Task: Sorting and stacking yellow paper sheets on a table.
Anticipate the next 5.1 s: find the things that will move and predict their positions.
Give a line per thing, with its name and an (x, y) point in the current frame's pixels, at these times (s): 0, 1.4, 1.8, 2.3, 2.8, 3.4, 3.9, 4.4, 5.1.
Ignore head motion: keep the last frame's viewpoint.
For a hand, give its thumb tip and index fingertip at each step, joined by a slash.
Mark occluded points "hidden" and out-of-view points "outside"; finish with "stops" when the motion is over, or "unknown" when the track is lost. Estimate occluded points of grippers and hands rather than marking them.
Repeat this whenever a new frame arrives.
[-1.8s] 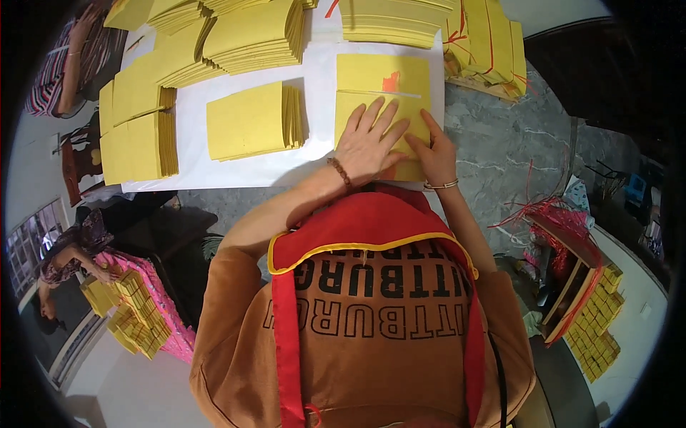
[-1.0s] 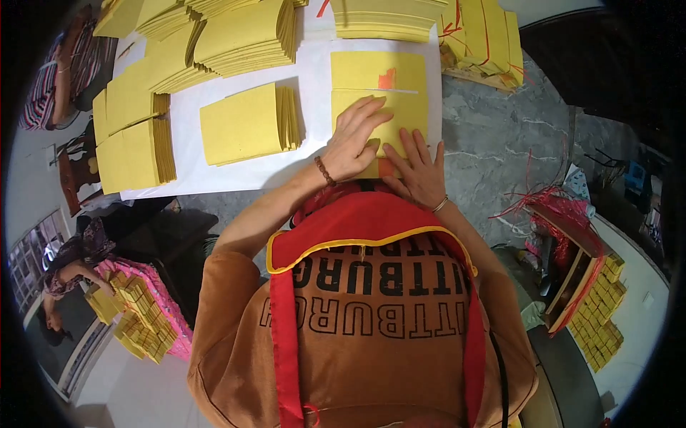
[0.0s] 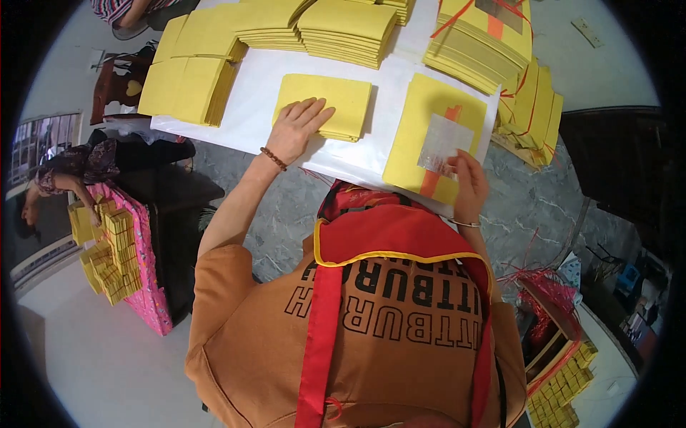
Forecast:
stack of folded yellow paper: (326, 111) (318, 100) (327, 111) (327, 97) (336, 91) (332, 98) (329, 102) (330, 101) (297, 86)
left hand: (310, 125)/(328, 106) (300, 125)/(282, 82) (311, 143)/(293, 87) (310, 127)/(306, 94) (283, 88)/(299, 71) (293, 100)/(293, 83) (297, 94)/(287, 88) (301, 89)/(284, 93) (279, 94)/(258, 105)
right hand: (459, 163)/(454, 150) (342, 128)/(370, 73) (345, 146)/(368, 84) (345, 115)/(363, 76) (381, 100)/(351, 96) (375, 104)/(344, 103) (369, 106)/(342, 106) (367, 110)/(344, 110) (309, 94)/(318, 83)

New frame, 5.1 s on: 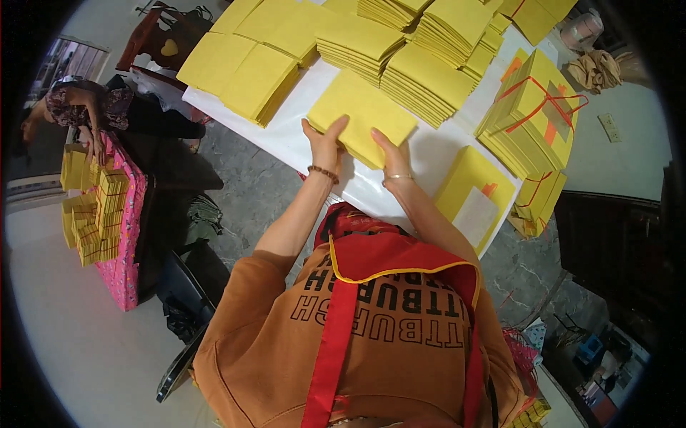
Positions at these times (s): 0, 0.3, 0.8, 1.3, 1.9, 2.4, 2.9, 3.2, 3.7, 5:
stack of folded yellow paper: (361, 118) (332, 90) (334, 84) (333, 85) (336, 80) stops
left hand: (344, 120)/(310, 119) (316, 87)/(289, 92) (319, 82)/(288, 96) (317, 74)/(290, 95) (417, 196)/(420, 180) (432, 241)/(436, 236) (436, 228)/(434, 227) (440, 219)/(437, 219) (441, 229)/(456, 225) (437, 220)/(455, 206)
right hand: (374, 131)/(379, 121) (348, 115)/(369, 106) (342, 119)/(368, 97) (382, 131)/(389, 111) (492, 220)/(493, 213) (466, 238)/(466, 234) (486, 233)/(469, 235) (471, 243)/(472, 228) (463, 241)/(466, 229) (469, 237)/(471, 224)

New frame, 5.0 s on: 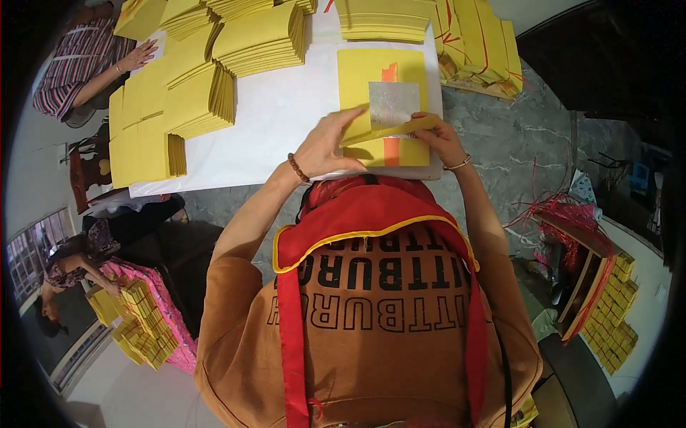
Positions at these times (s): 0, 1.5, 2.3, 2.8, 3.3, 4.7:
yellow paper sheets with silver foil: (385, 103) (383, 110) (382, 112) (383, 109) (391, 124) (192, 96)
left hand: (355, 141)/(363, 116) (350, 120)/(341, 105) (395, 133)/(394, 106) (387, 131)/(389, 104) (398, 136)/(405, 112) (193, 122)/(200, 92)
right hand: (416, 134)/(411, 120) (412, 126)/(422, 104) (412, 128)/(424, 107) (389, 173)/(387, 142) (451, 126)/(449, 112) (444, 125)/(442, 114)

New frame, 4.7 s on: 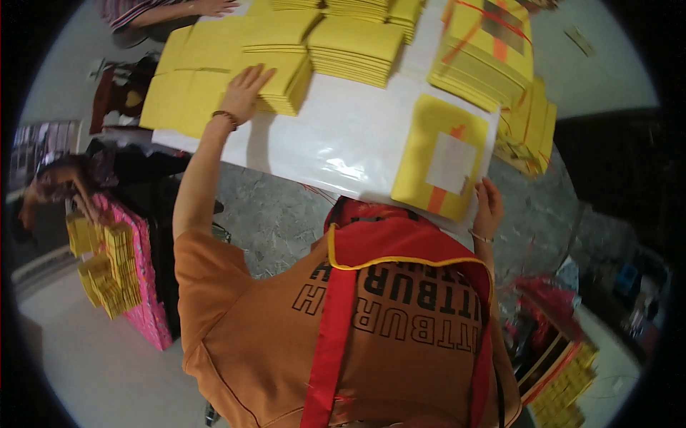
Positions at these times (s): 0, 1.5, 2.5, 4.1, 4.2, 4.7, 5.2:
left hand: (251, 95)/(272, 69) (413, 200)/(432, 198) (418, 193)/(421, 183) (420, 157)/(414, 151) (418, 158)/(411, 151) (417, 157)/(410, 148) (446, 182)/(459, 161)
right hand: (481, 189)/(482, 179) (461, 195)/(454, 189) (451, 193)/(455, 184) (459, 178)/(467, 168) (459, 178)/(470, 166) stops

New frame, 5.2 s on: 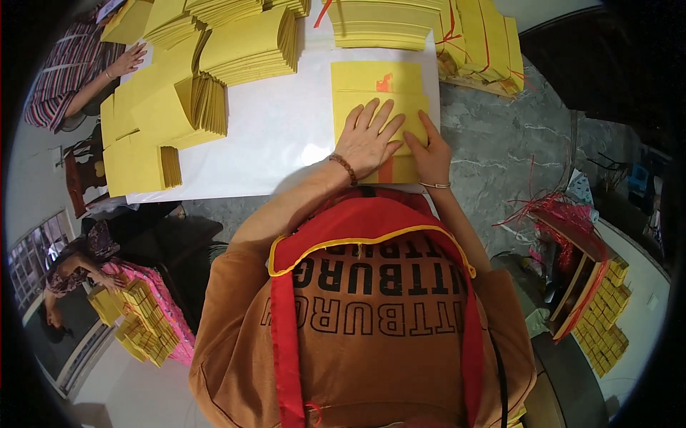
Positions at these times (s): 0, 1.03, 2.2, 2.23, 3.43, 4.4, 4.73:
yellow paper sheets with silver foil: (381, 124) (382, 127) (260, 109) stops
yellow paper sheets with silver foil: hidden hidden (379, 120) (379, 120) (379, 119) (381, 140) (384, 132)
left hand: (397, 144)/(402, 116) (385, 146)/(395, 121) (276, 123)/(272, 106) (275, 123)/(271, 107) (364, 159)/(363, 158) (336, 165)/(359, 156) (348, 150)/(345, 143)
right hand: (407, 135)/(420, 113) (436, 140)/(444, 115) (418, 142)/(417, 129) (413, 144)/(411, 131) (424, 133)/(413, 140) (413, 165)/(410, 150) (406, 162)/(407, 147)

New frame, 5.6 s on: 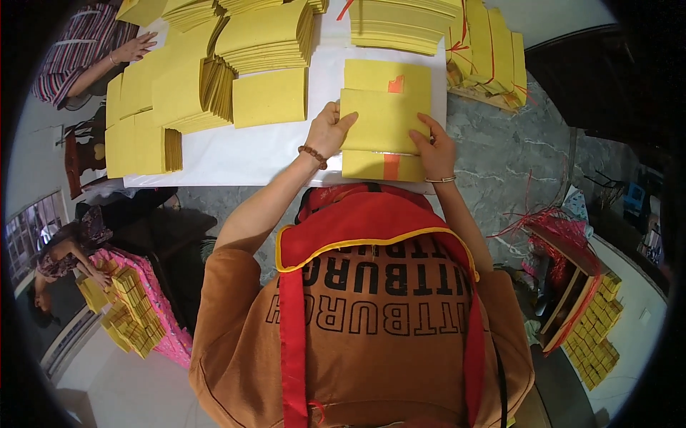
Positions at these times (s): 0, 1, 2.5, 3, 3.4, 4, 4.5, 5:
yellow paper sheets with silver foil: (386, 122) (384, 120) (270, 99) stops
left hand: (355, 117)/(349, 116) (389, 147)/(393, 119) (273, 117)/(285, 92) (277, 121)/(281, 93) (351, 158)/(367, 134) (373, 165)/(372, 159) (368, 152)/(368, 152) (350, 152)/(369, 131)
right hand: (412, 132)/(418, 117) (384, 174)/(393, 142) (443, 132)/(435, 126) (432, 138)/(432, 128) (414, 149)/(413, 137) (422, 142)/(415, 143) (426, 142)/(417, 141) (417, 149)/(416, 142)

